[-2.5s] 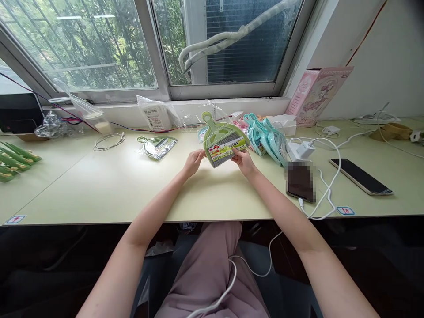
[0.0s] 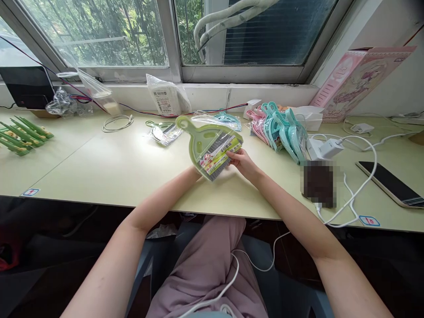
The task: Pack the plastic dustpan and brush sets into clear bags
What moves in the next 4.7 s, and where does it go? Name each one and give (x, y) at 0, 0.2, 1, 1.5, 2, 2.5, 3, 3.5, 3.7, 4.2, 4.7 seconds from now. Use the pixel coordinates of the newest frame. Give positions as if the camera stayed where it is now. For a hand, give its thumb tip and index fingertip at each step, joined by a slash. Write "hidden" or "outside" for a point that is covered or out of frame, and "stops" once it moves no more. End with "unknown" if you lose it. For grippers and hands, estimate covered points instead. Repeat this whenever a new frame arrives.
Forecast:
green dustpan and brush set in clear bag: (213, 148) (228, 132) (231, 135) (231, 134) (239, 130) (247, 128) (248, 127) (230, 136) stops
right hand: (226, 152)/(224, 151) (237, 141)/(238, 142) (246, 136)/(242, 140) (241, 137)/(240, 139) (243, 138)/(245, 135) (252, 136)/(254, 136) (253, 137)/(255, 133) (236, 144)/(238, 140) stops

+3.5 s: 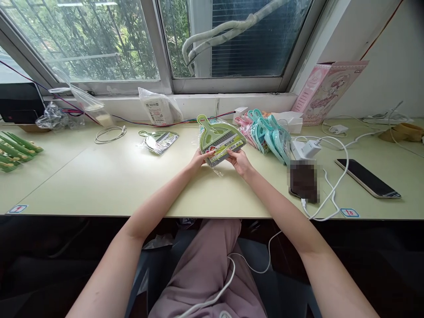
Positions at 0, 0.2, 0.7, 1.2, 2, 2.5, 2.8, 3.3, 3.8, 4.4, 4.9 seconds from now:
right hand: (226, 149)/(228, 146) (227, 149)/(229, 146) (229, 149)/(231, 145) (228, 150)/(229, 146) (237, 144)/(231, 144) (237, 145)/(230, 145) (237, 145)/(230, 145) (238, 145)/(231, 145) (236, 144)/(230, 144) (234, 145)/(231, 146) (235, 148)/(232, 147)

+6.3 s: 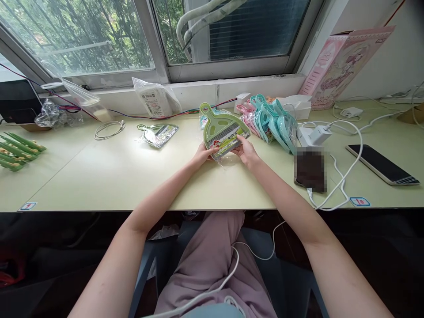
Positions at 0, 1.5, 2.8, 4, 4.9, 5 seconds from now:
right hand: (237, 135)/(235, 136) (228, 144)/(235, 135) (242, 135)/(240, 134) (246, 132)/(241, 133) (237, 135)/(238, 133) (236, 135)/(238, 132)

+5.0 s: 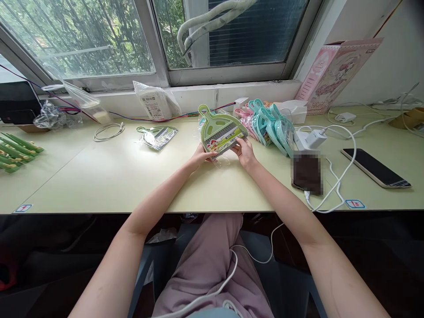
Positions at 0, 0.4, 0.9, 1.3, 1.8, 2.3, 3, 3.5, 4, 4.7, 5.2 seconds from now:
green dustpan and brush set in clear bag: (221, 133) (222, 134) (220, 133) (203, 135) (213, 139) (211, 140) (212, 138) (211, 140) (214, 144) stops
left hand: (219, 154)/(216, 144) (220, 154)/(216, 144) (219, 152)/(214, 143) (200, 145)/(195, 139) (201, 150)/(200, 146) (200, 150)/(201, 145) (200, 149)/(202, 144) (200, 149)/(200, 145) (209, 155)/(208, 151) stops
right hand: (235, 138)/(237, 136) (235, 137)/(237, 136) (234, 137)/(236, 135) (233, 145)/(227, 138) (234, 140)/(229, 138) (229, 143)/(226, 144) (231, 140)/(228, 142) (230, 143)/(228, 143) (221, 151)/(218, 148) (216, 155)/(210, 155) (221, 154)/(216, 154)

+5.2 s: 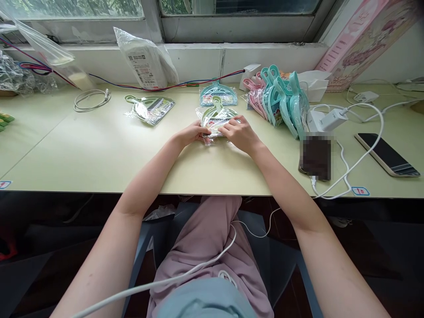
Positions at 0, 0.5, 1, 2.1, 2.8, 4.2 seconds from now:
left hand: (212, 134)/(212, 128) (210, 130)/(209, 125) (202, 126)/(203, 120) (204, 125)/(203, 121) (198, 121)/(196, 116) (209, 119)/(211, 121)
right hand: (223, 133)/(218, 133) (241, 125)/(235, 126) (240, 125)/(233, 127) (237, 131)/(223, 133) (230, 134)/(223, 128) (235, 124)/(233, 124)

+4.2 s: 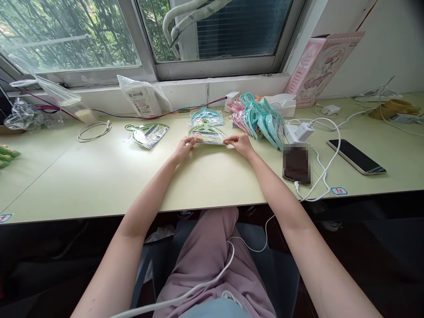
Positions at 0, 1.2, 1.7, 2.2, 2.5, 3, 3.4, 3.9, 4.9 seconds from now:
left hand: (200, 139)/(202, 141) (199, 145)/(200, 147) (198, 143)/(202, 146) (199, 145)/(198, 146) (197, 144)/(195, 145) (196, 144)/(192, 145) (194, 144)/(189, 137) (195, 142)/(191, 137) (202, 148)/(194, 132)
right hand: (224, 142)/(222, 141) (224, 145)/(222, 147) (224, 141)/(222, 143) (224, 143)/(223, 145) (222, 144)/(221, 145) (224, 146)/(224, 147) (225, 146)/(226, 132) (224, 143)/(227, 135) (221, 143)/(223, 135)

